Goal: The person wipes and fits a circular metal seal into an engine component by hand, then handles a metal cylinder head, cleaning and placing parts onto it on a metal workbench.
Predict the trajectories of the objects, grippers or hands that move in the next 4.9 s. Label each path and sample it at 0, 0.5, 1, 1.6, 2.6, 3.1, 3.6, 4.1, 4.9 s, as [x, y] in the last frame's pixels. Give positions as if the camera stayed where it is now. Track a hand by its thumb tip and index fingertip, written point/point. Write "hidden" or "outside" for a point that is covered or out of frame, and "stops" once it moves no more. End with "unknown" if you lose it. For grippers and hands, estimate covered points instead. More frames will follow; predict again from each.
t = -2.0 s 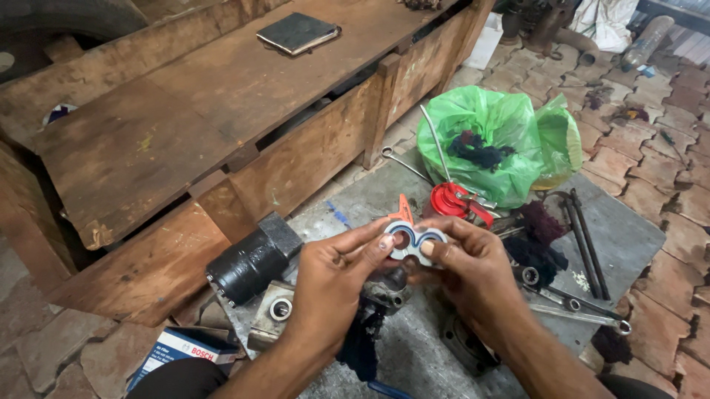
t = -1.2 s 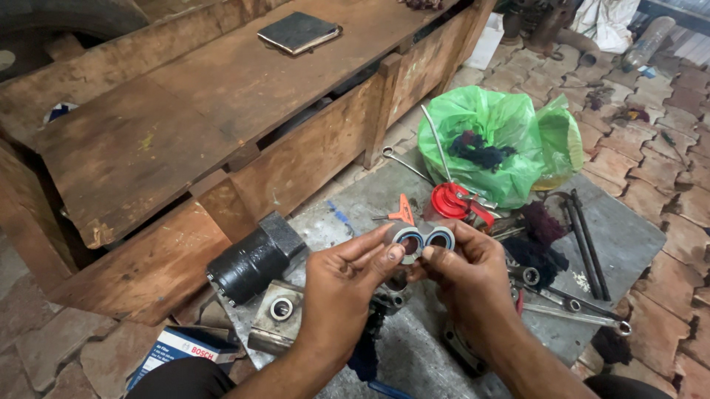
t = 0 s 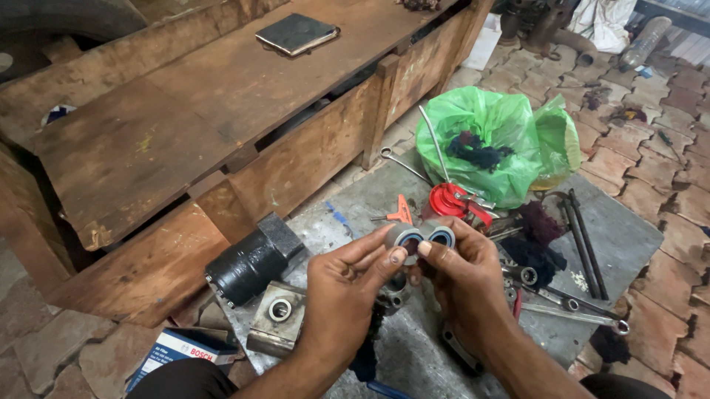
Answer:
figure-eight metal bushing block with blue seal: [422, 242] [424, 243] [426, 245] [423, 239] [425, 242] [436, 259] [403, 213] [397, 218] [394, 228]
left hand: [400, 256]/[400, 224] [402, 259]/[403, 227] [405, 262]/[406, 231] [391, 249]/[397, 225] [396, 255]/[398, 227] [406, 275]/[419, 270] [391, 246]/[404, 232] [396, 257]/[401, 227] [388, 254]/[399, 238]
right hand: [425, 246]/[422, 235] [428, 248]/[430, 238] [427, 247]/[432, 240] [437, 248]/[431, 230] [434, 249]/[428, 231] [446, 249]/[435, 246] [428, 249]/[415, 235] [432, 247]/[429, 228] [427, 256]/[424, 230]

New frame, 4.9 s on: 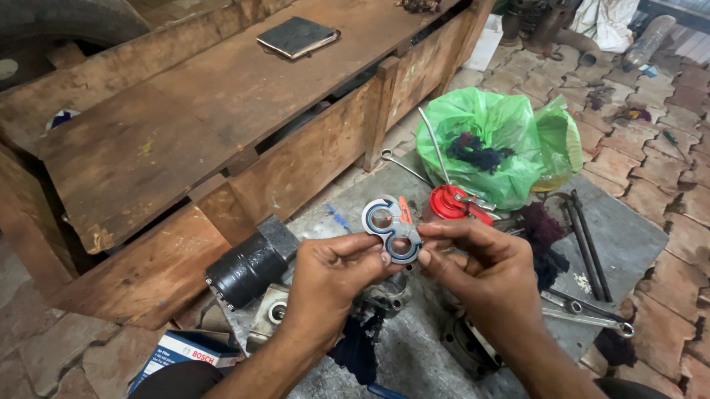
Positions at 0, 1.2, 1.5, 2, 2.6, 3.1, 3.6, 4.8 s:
right hand: [425, 258]/[423, 231] [418, 260]/[416, 233] [416, 262]/[415, 236] [416, 260]/[414, 234] [415, 262]/[413, 234] [413, 263]/[413, 238] [411, 266]/[413, 242] [407, 270]/[408, 248]

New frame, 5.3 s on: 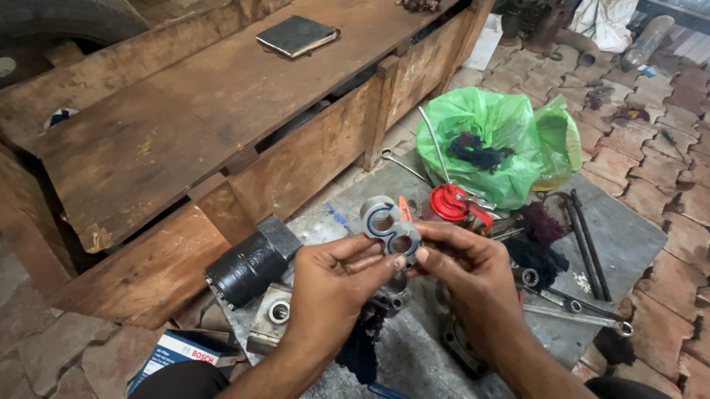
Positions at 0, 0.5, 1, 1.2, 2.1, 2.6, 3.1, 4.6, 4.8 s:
figure-eight metal bushing block with blue seal: [390, 229] [393, 233] [390, 233] [394, 234] [396, 237] [402, 239] [398, 236] [405, 242] [411, 243]
left hand: [396, 260]/[399, 242] [401, 268]/[404, 245] [399, 267]/[402, 244] [402, 268]/[404, 248] [405, 271]/[406, 249] [406, 274]/[405, 250] [406, 272]/[404, 249] [409, 280]/[410, 251] [410, 282]/[412, 251]
right hand: [421, 255]/[412, 232] [424, 259]/[413, 238] [424, 257]/[415, 239] [424, 255]/[415, 236] [428, 256]/[415, 238] [432, 255]/[419, 241] [436, 254]/[422, 237] [439, 267]/[431, 241] [443, 280]/[434, 238]

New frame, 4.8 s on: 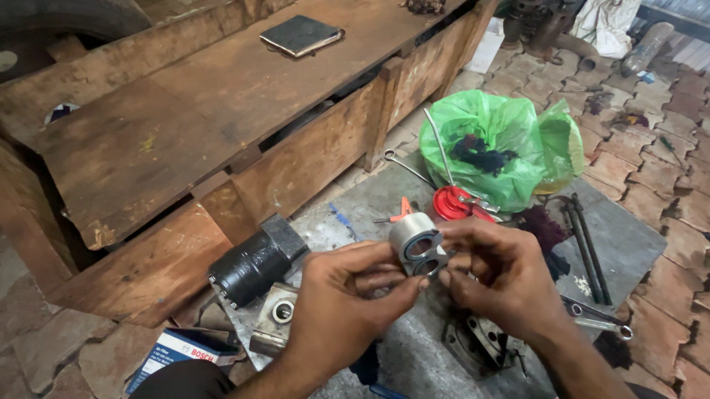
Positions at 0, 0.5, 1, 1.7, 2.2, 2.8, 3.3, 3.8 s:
right hand: [449, 282]/[441, 240] [442, 287]/[436, 258] [443, 290]/[430, 273] [435, 271]/[420, 242] [438, 266]/[418, 242] [440, 269]/[422, 252] [448, 264]/[423, 249] [445, 261]/[420, 249]

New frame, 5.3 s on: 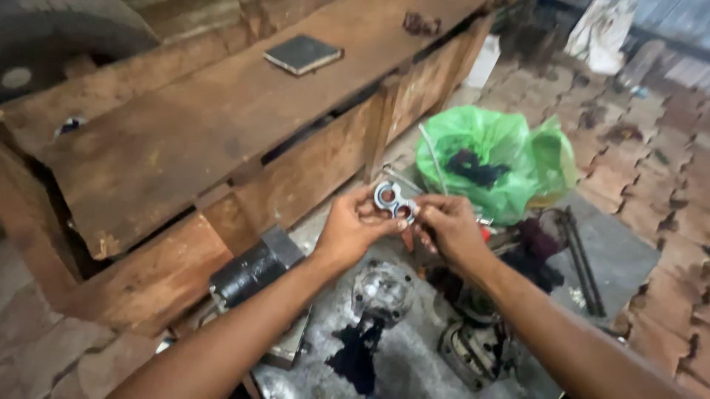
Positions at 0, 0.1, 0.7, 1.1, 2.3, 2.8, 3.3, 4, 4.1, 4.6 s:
figure-eight metal bushing block with blue seal: [396, 204] [393, 209] [400, 211] [398, 215] [403, 216] [422, 205] [422, 200] [419, 230] [418, 229] [352, 189]
left hand: [399, 225]/[398, 196] [397, 227]/[395, 202] [406, 232]/[403, 209] [405, 232]/[403, 206] [384, 196]/[392, 189] [397, 204]/[412, 219] [395, 204]/[404, 191] [427, 271]/[431, 198] [428, 265]/[429, 196] [344, 169]/[363, 181]
right hand: [418, 209]/[404, 213] [416, 212]/[402, 218] [423, 213]/[407, 217] [430, 223]/[412, 217] [412, 233]/[405, 199] [452, 191]/[432, 204] [452, 198]/[428, 188] [437, 210]/[424, 199] [434, 207]/[422, 206] [493, 178]/[482, 170]

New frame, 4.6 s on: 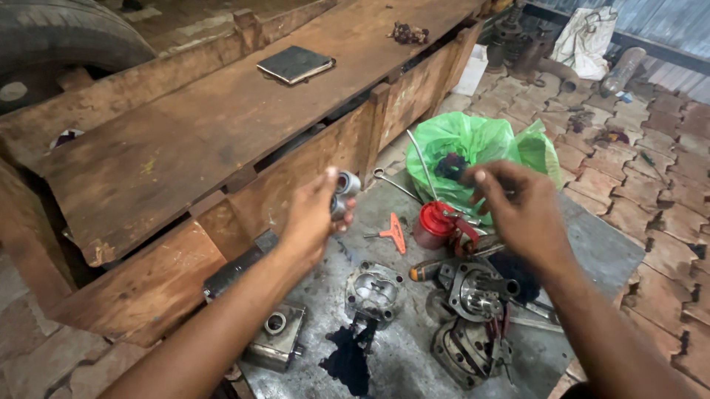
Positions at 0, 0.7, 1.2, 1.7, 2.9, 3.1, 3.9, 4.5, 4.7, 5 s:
figure-eight metal bushing block with blue seal: [342, 194] [247, 230] [270, 251] stops
dark navy cleaning rag: [348, 356] [348, 356] [348, 356] [348, 356] [380, 262] [416, 202] [380, 239] [453, 167] [547, 203] [521, 233]
left hand: [334, 175]/[353, 187] [258, 249]/[247, 221] [271, 267]/[269, 238] [277, 269]/[272, 229] [373, 262]/[371, 253] [373, 241]/[385, 224] [365, 208]/[380, 227] [355, 207]/[393, 202] [365, 256]/[365, 235] [384, 282]/[380, 237]
right hand: [476, 180]/[466, 173] [476, 195]/[472, 173] [470, 202]/[467, 179] [465, 205]/[467, 194] [395, 277]/[385, 246] [422, 206]/[420, 187] [365, 289]/[349, 231] [461, 169]/[460, 156] [544, 204]/[547, 190] [528, 243]/[520, 228]

